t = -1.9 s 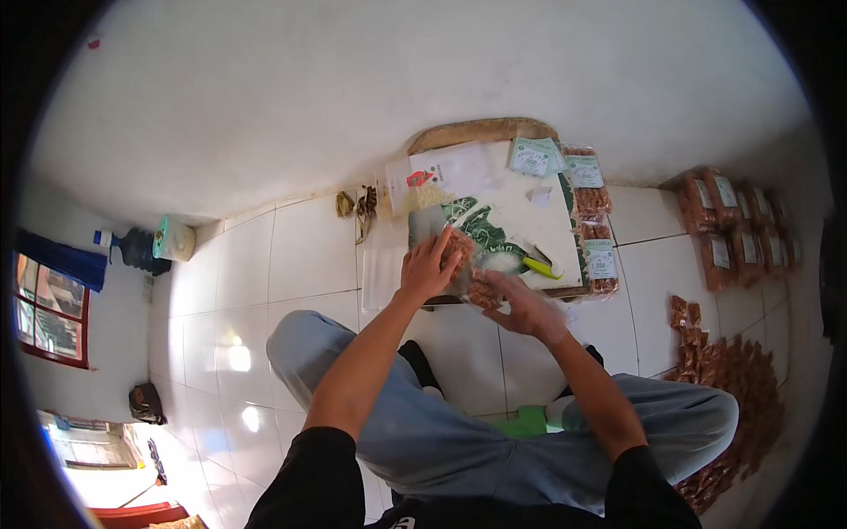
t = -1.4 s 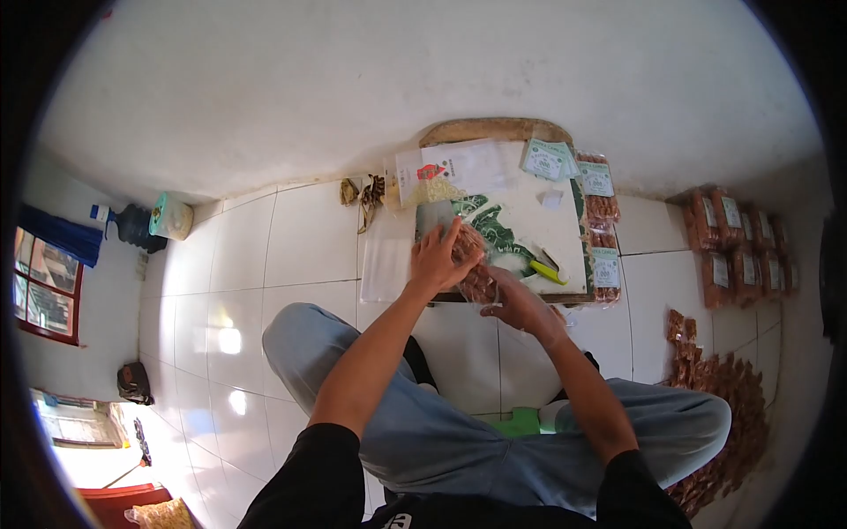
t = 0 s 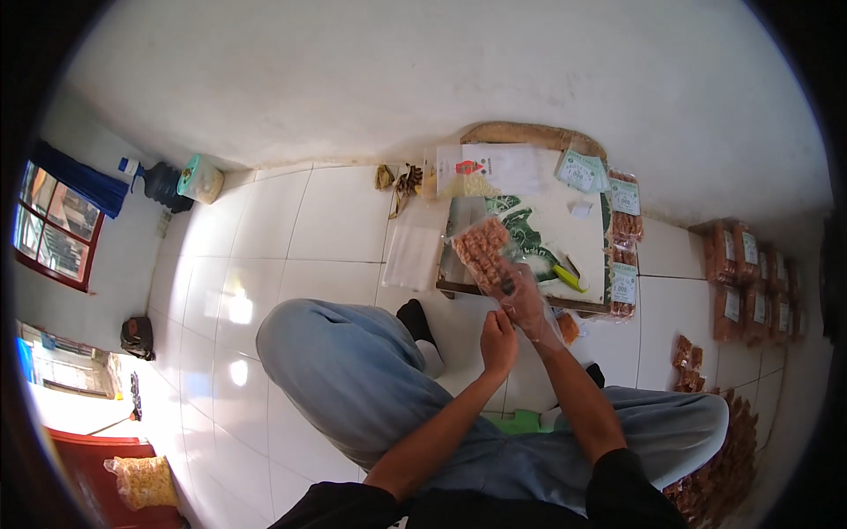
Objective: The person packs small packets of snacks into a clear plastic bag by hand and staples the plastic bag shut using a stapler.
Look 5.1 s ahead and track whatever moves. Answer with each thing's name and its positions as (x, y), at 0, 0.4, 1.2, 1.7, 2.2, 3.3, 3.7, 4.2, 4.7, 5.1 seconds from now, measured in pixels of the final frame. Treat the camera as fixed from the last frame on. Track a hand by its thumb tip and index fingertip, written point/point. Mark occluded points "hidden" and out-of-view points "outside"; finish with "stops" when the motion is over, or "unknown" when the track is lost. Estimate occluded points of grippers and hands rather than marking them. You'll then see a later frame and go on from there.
bunch of small snack packets: (683, 353) (683, 353) (683, 353) (683, 353) (683, 353) (683, 353) (686, 342) (686, 342) (662, 330) (665, 338)
left hand: (503, 309)/(506, 320) (477, 268)/(470, 264) (487, 259)/(485, 232) (493, 262)/(486, 230) (500, 247)/(477, 219) unknown
right hand: (491, 289)/(502, 258) (494, 286)/(506, 258) (507, 288)/(508, 261) (500, 291)/(505, 258) (510, 289)/(514, 257) (672, 374)/(685, 362) (676, 349)/(689, 357) (676, 335)/(684, 337) (650, 339)/(670, 325) (658, 336)/(676, 337)

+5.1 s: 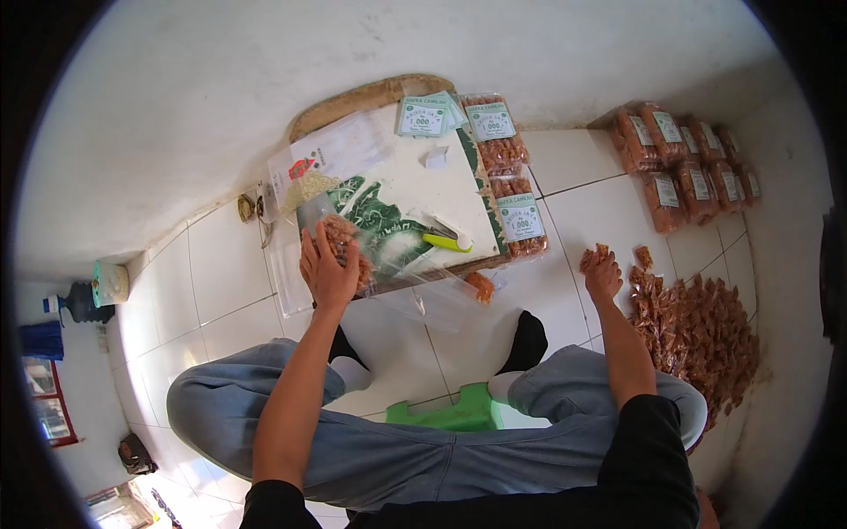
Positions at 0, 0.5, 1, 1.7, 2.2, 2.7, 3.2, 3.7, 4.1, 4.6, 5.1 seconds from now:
bunch of small snack packets: (596, 259) (595, 259) (596, 264) (581, 263) (571, 265) (567, 258) (558, 266) (438, 370) (385, 362) (392, 392) (366, 348)
right hand: (589, 254)/(611, 248) (580, 260)/(606, 251) (591, 262)/(601, 252) (574, 268)/(587, 252) (569, 268)/(575, 253) (567, 265)/(579, 247) (562, 269)/(569, 253) (505, 342)/(478, 307) (467, 307)/(466, 272) (470, 324)/(464, 319) (446, 306)/(435, 287)

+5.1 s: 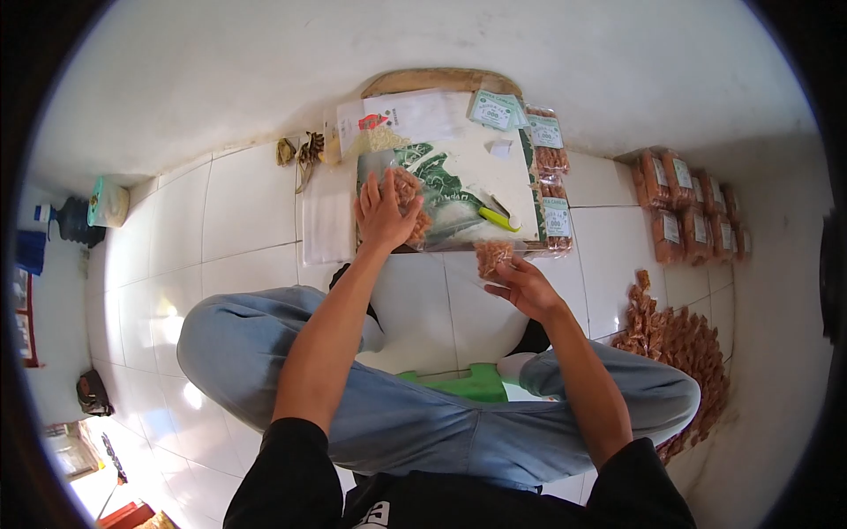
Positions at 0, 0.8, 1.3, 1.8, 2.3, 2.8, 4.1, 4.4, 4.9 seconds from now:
bunch of small snack packets: (494, 258) (454, 230) (452, 227) (450, 224) hidden hidden hidden hidden hidden
right hand: (501, 268)/(490, 252) (447, 245)/(458, 215) (449, 231)/(462, 222) (459, 230)/(461, 219) (449, 246)/(446, 232) (445, 238)/(443, 221) (455, 221)/(450, 207) (445, 212)/(444, 206) (444, 210)/(442, 213)

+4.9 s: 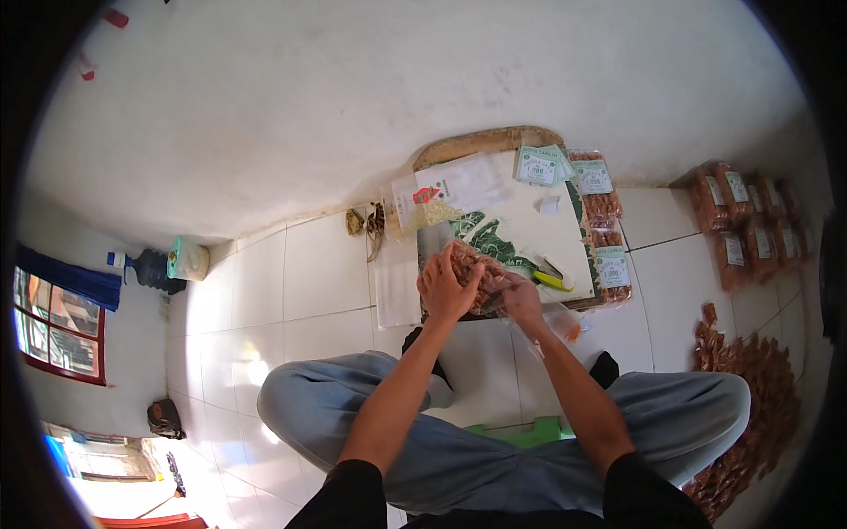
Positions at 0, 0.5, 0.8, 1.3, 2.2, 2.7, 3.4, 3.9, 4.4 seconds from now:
left hand: (481, 268)/(449, 244) (474, 263)/(449, 245) (469, 264)/(446, 244) (476, 324)/(471, 263) (479, 323)/(473, 265) (482, 322)/(478, 257) (476, 318)/(477, 249) (480, 307)/(489, 241) (483, 305)/(484, 234)
right hand: (498, 278)/(498, 279) (494, 284)/(499, 286) (501, 292)/(502, 291) (495, 309)/(491, 304) (503, 291)/(495, 280) (501, 295)/(503, 270) (513, 302)/(509, 279) (555, 310)/(557, 298) (685, 295)/(685, 307)

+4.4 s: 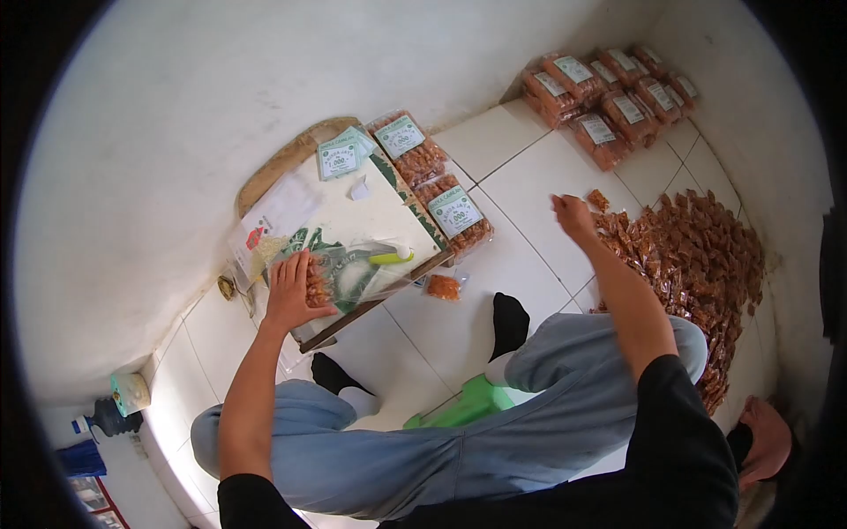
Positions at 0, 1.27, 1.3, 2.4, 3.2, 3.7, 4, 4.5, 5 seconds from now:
bunch of small snack packets: hidden (513, 259) (513, 259) (513, 254) (432, 267) (324, 312) (334, 334) (334, 338) (292, 347)
left hand: (335, 314)/(304, 251) (258, 313)/(242, 267) (257, 313)/(241, 267) (250, 331)/(230, 291) (340, 297)/(358, 303) (281, 269)/(352, 275) (293, 279)/(343, 304) (329, 299)/(340, 309) (274, 309)/(290, 314)
right hand: (552, 197)/(559, 209) (527, 256)/(525, 245) (528, 254)/(525, 243) (510, 237)/(497, 245) (444, 279)/(426, 263) (317, 318)/(304, 268) (323, 303)/(323, 300) (505, 283)/(501, 255) (496, 270)/(511, 255)

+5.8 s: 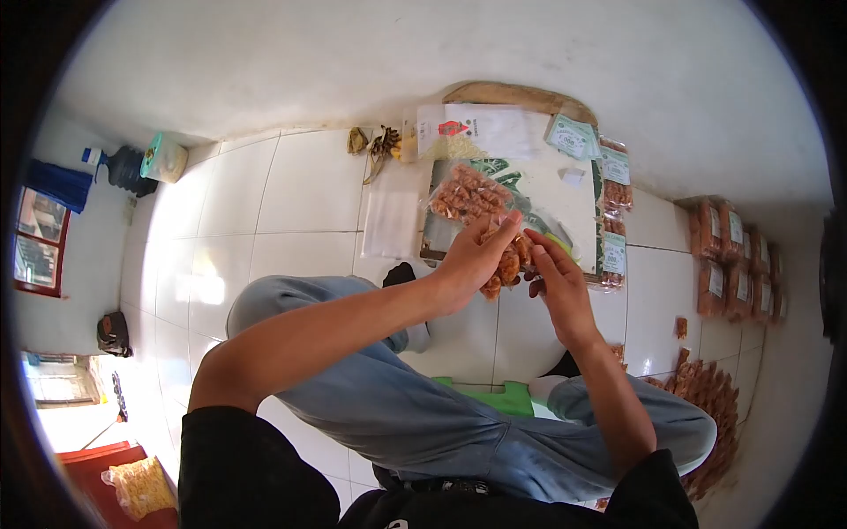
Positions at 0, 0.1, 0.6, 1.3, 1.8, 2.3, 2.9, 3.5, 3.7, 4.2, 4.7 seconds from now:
bunch of small snack packets: (510, 262) (510, 267) (519, 254) (529, 261) (537, 259) (542, 257) (528, 289) (672, 258) (630, 272) (586, 298) (583, 294)
left hand: (520, 213)/(518, 238) (522, 216)/(517, 239) (536, 219)/(518, 234) (530, 212)/(534, 241) (530, 202)/(543, 229) (538, 214)/(540, 223) (496, 252)/(509, 255) (495, 222)/(463, 237) (490, 192)/(456, 183) (552, 285)/(537, 256) (537, 262)/(531, 258)
right hand: (536, 250)/(526, 234) (539, 249)/(530, 237) (534, 269)/(537, 238) (506, 301)/(537, 220) (517, 294)/(534, 249) (524, 290)/(545, 242) (522, 321)/(533, 279) (665, 261)/(673, 249) (621, 279)/(634, 264) (581, 316)/(588, 287) (580, 312)/(587, 283)

